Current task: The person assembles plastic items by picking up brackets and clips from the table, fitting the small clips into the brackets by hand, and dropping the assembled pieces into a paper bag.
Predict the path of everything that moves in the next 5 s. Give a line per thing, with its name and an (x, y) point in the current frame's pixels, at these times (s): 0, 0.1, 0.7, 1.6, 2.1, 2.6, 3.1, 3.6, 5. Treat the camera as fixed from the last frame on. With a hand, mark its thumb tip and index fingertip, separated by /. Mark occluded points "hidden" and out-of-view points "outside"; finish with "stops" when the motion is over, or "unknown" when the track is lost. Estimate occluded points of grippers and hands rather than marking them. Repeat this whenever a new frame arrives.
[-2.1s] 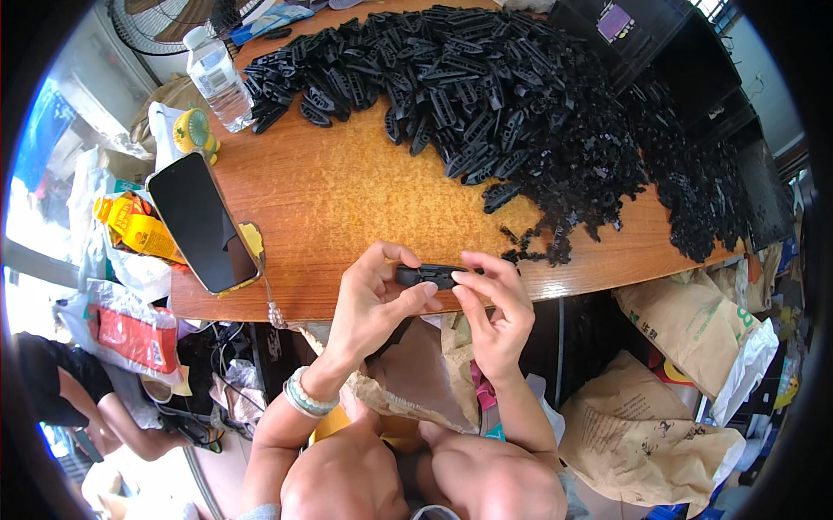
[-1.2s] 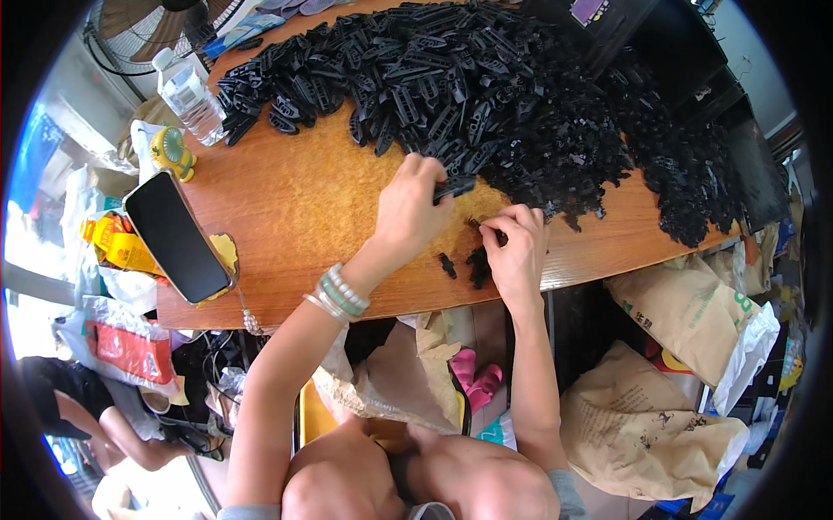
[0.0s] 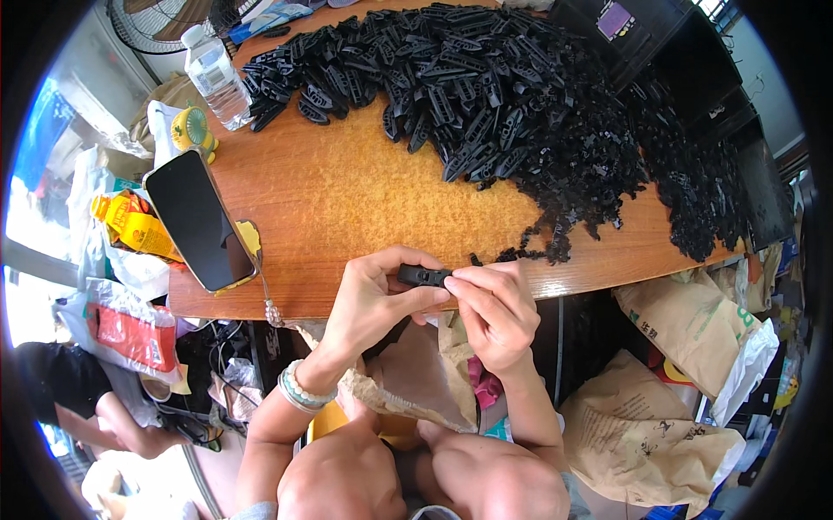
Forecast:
black plastic bracket: (427, 276) (431, 277) (394, 345) hidden hidden hidden hidden hidden hidden
black plastic bracket: (459, 165) (459, 165) (455, 159) (430, 267) (433, 284) (427, 279) (397, 370) hidden hidden
black plastic bracket: hidden hidden hidden hidden (481, 168) (481, 168) (481, 168) (427, 201) (425, 322)
small black clip: hidden hidden (475, 265) (457, 267) (446, 281) (442, 280) hidden hidden hidden
left hand: (440, 291)/(435, 269) (435, 288)/(433, 268) (456, 172)/(438, 149) (431, 281)/(424, 259) (439, 299)/(433, 270) (427, 288)/(422, 273) (475, 190)/(470, 163) (430, 216)/(435, 192) (428, 285)/(428, 257)
right hand: (459, 287)/(454, 276) (457, 289)/(459, 270) (472, 294)/(469, 283) (468, 276)/(471, 259) (462, 282)/(461, 269) (447, 293)/(453, 268) (455, 326)/(448, 309) (509, 249)/(512, 241) (439, 324)/(439, 305)

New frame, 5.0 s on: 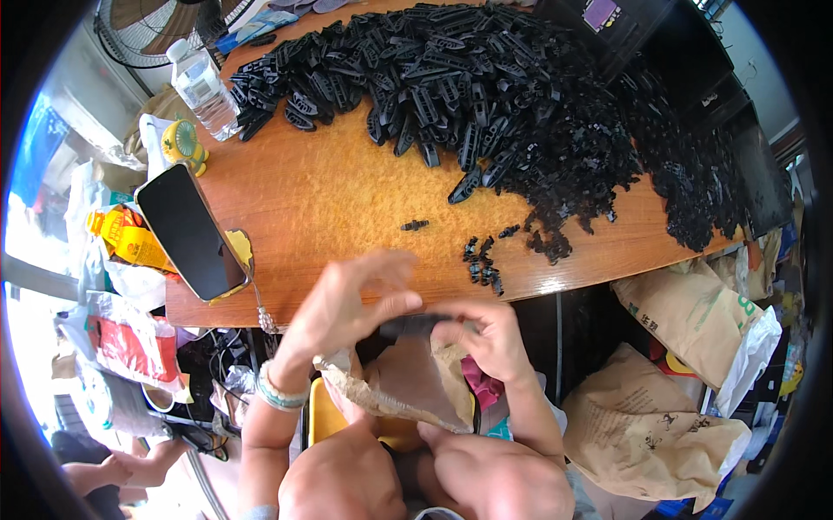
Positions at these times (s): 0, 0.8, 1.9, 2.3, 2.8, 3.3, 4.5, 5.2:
black plastic bracket: (465, 186) (380, 229) (420, 288) (420, 287) (383, 369) hidden hidden hidden
black plastic bracket: hidden (454, 184) (454, 184) (454, 184) (454, 184) (445, 223) (425, 298) hidden
small black clip: hidden (429, 247) (437, 285) (437, 287) hidden hidden hidden hidden
small black clip: (509, 231) (509, 231) (509, 231) (509, 231) (509, 231) (510, 233) (438, 299) hidden
left hand: (417, 287)/(417, 259) (376, 241)/(376, 221) (431, 304)/(426, 273) (423, 297)/(423, 276) (438, 206)/(440, 171) (433, 234)/(435, 213) (435, 314)/(428, 287) (392, 272)/(385, 257)
right hand: (431, 326)/(430, 306) (435, 238)/(432, 217) (451, 285)/(450, 271) (441, 298)/(439, 278) (429, 328)/(419, 314) (508, 231)/(510, 220) (456, 306)/(455, 292) (436, 325)/(425, 318)

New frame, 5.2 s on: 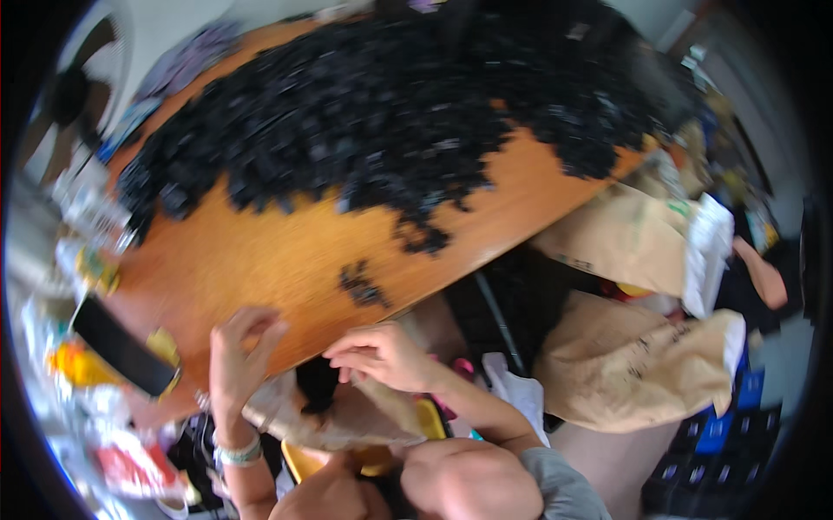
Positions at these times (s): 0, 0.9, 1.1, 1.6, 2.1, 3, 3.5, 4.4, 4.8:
black plastic bracket: hidden hidden (333, 214) (285, 293) (306, 308) (301, 336) (317, 387) hidden hidden
black plastic bracket: hidden hidden hidden (275, 201) (275, 201) (275, 201) (275, 201) (300, 318) (288, 333)
small black clip: hidden hidden hidden (419, 234) (353, 290) (313, 331) hidden hidden hidden
small black clip: hidden hidden hidden hidden hidden hidden hidden (330, 307) (314, 323)
left hand: (279, 327)/(270, 315) (339, 206)/(321, 205) (322, 227)/(306, 226) (277, 310)/(274, 291) (304, 330)/(293, 308) (307, 344)/(296, 328) (281, 296)/(275, 283) (305, 325)/(295, 306) (310, 335)/(297, 320)
right hand: (336, 360)/(326, 356) (440, 241)/(441, 232) (436, 233)/(440, 223) (423, 233)/(422, 226) (370, 288)/(359, 274) (328, 336)/(320, 322) (343, 359)/(334, 347) (347, 310)/(344, 301) (334, 335)/(319, 323)

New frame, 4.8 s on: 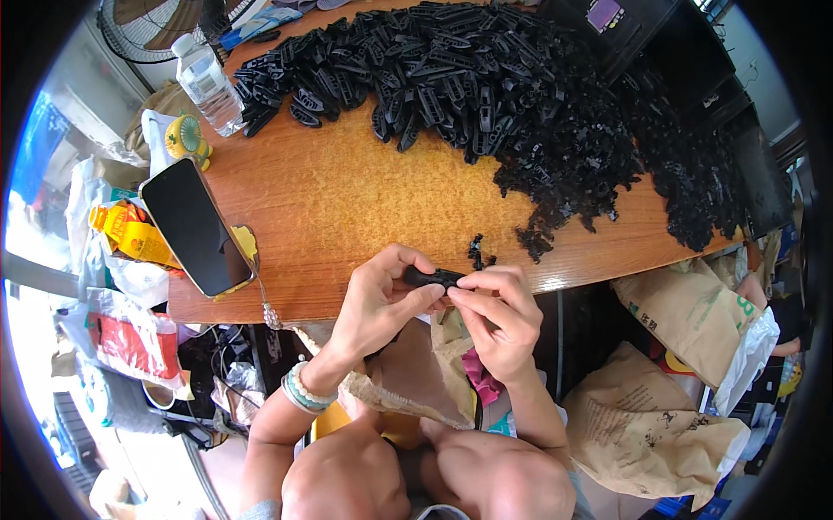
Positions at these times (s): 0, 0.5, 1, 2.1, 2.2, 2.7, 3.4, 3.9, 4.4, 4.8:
black plastic bracket: (433, 278) (427, 340) hidden hidden hidden hidden hidden hidden hidden hidden
black plastic bracket: hidden hidden hidden (415, 149) (407, 145) (396, 280) (417, 310) hidden hidden hidden
black plastic bracket: hidden hidden hidden hidden hidden (396, 182) (396, 182) (396, 174) (433, 250) (441, 275)
small black clip: hidden hidden (533, 249) (427, 282) (429, 280) (440, 291) (432, 311) hidden hidden hidden
small black clip: hidden hidden hidden hidden hidden hidden hidden (498, 279) (489, 271) (467, 268)
left hand: (436, 288)/(427, 268) (415, 294)/(411, 260) (456, 138)/(450, 73) (431, 149)/(419, 126) (423, 150)/(410, 129) (410, 296)/(397, 265) (414, 317)/(417, 302) (404, 208)/(401, 172) (393, 249)/(409, 235) (431, 294)/(430, 275)
right hand: (460, 297)/(460, 280) (439, 348)/(434, 325) (538, 256)/(541, 246) (436, 292)/(441, 281) (437, 292)/(443, 282) (449, 302)/(453, 288) (430, 319)/(434, 296) (489, 288)/(498, 279) (489, 281)/(490, 258) (473, 281)/(477, 262)

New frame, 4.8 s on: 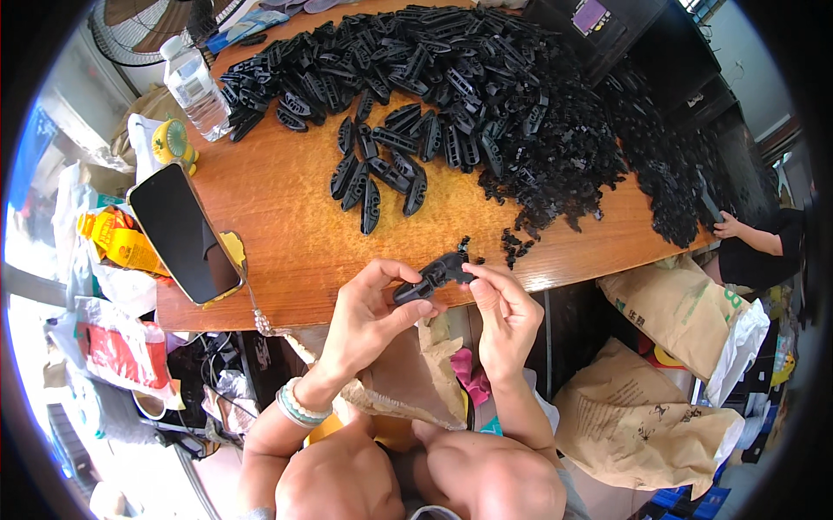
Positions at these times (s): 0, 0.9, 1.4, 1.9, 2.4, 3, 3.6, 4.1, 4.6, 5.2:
black plastic bracket: (431, 278) (410, 348) hidden hidden hidden hidden hidden hidden hidden hidden
black plastic bracket: (415, 192) (415, 192) (420, 221) (436, 273) (420, 286) hidden hidden hidden hidden hidden
black plastic bracket: (370, 209) (370, 209) (370, 209) (370, 209) (370, 209) (374, 198) (424, 282) (431, 277) (415, 294) (396, 338)
small black clip: hidden hidden (510, 245) (456, 266) (437, 284) hidden hidden hidden hidden hidden
small black clip: hidden hidden hidden hidden hidden hidden (441, 281) (448, 279) (432, 296) hidden
left hand: (421, 297)/(419, 278) (423, 261)/(413, 244) (416, 232)/(413, 216) (433, 296)/(431, 263) (429, 300)/(426, 281) (383, 226)/(375, 198) (418, 300)/(420, 268) (423, 301)/(417, 277) (423, 306)/(414, 279) (382, 232)/(365, 211)
right hand: (462, 283)/(466, 264) (431, 345)/(425, 320) (504, 250)/(515, 242) (464, 280)/(466, 264) (450, 305)/(447, 287) (499, 259)/(500, 257) (460, 288)/(462, 276) (459, 287)/(458, 274) (449, 305)/(444, 292) (432, 321)/(430, 312)

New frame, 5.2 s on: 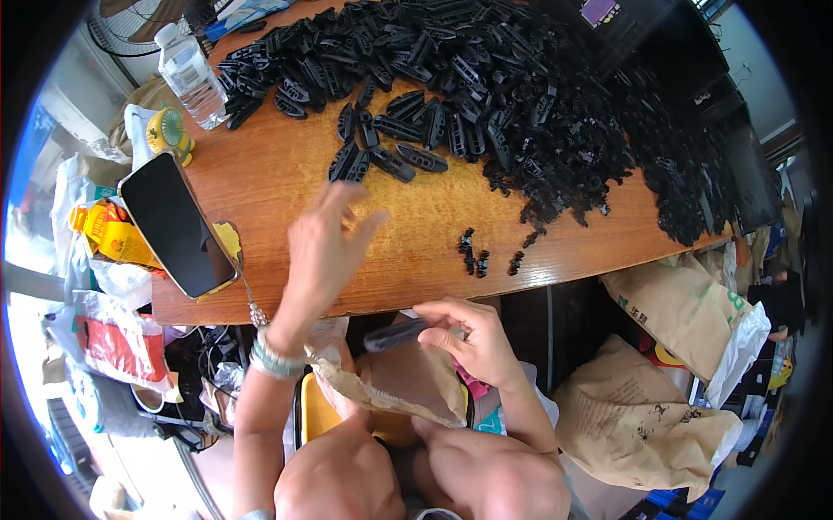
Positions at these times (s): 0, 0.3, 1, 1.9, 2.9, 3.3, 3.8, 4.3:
black plastic bracket: (342, 161) (342, 155) (426, 273) (426, 293) hidden hidden hidden hidden
black plastic bracket: (391, 164) (391, 164) (391, 164) (391, 164) (399, 173) (416, 243) (431, 281) (432, 281)
small black clip: hidden hidden (455, 265) (442, 292) hidden hidden hidden hidden
small black clip: hidden hidden hidden hidden (482, 260) (485, 247) (447, 279) (447, 280)
left hand: (382, 223)/(365, 201) (359, 190)/(346, 177) (421, 289)/(420, 263) (430, 309)/(421, 276) (378, 176)/(383, 152) (404, 257)/(402, 234) (434, 300)/(426, 274) (427, 292)/(427, 274)
right hand: (433, 316)/(431, 307) (479, 229)/(483, 224) (466, 270)/(465, 253) (452, 291)/(453, 282) (481, 262)/(483, 253) (493, 242)/(491, 224) (459, 287)/(460, 270) (448, 297)/(451, 269)

